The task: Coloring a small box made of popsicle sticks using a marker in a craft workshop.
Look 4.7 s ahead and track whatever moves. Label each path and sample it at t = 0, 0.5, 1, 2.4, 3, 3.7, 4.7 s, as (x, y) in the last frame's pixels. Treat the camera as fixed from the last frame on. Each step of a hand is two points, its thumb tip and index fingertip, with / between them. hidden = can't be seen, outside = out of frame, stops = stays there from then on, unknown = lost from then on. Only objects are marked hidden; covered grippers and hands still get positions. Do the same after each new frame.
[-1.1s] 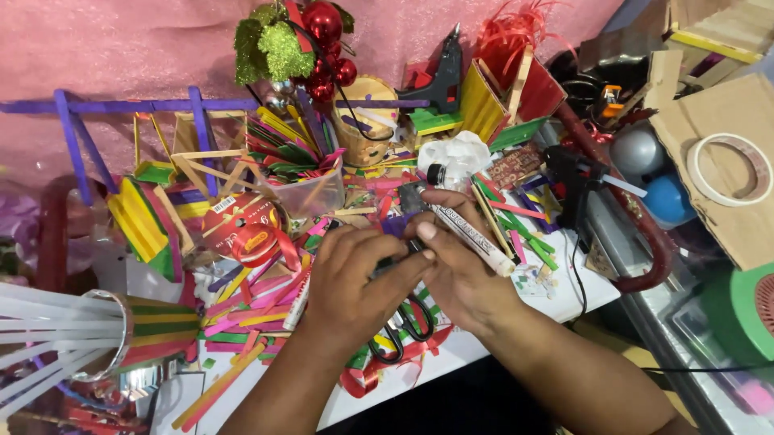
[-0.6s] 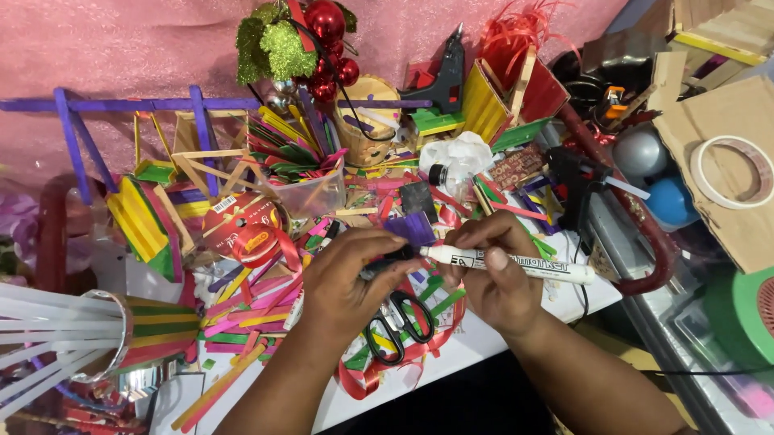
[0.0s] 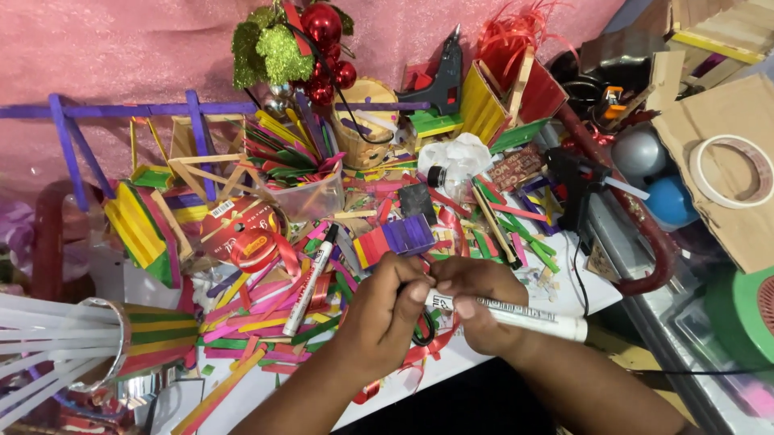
white whiteboard marker: (505, 314) (458, 174) (414, 181) stops
small purple, red and yellow popsicle stick box: (392, 240) (396, 237) (404, 243) (425, 216) (417, 230) (397, 225) (436, 232)
left hand: (418, 288)/(421, 290) (417, 262)/(393, 212) (391, 241)/(371, 195) (403, 262)/(393, 247) (421, 281)/(395, 235) (380, 244)/(363, 213) (433, 290)/(410, 238)
right hand: (463, 304)/(446, 289) (447, 210)/(485, 225) (427, 260)/(398, 209) (455, 209)/(427, 172) (446, 226)/(431, 187) (442, 228)/(429, 190) (442, 196)/(421, 180)

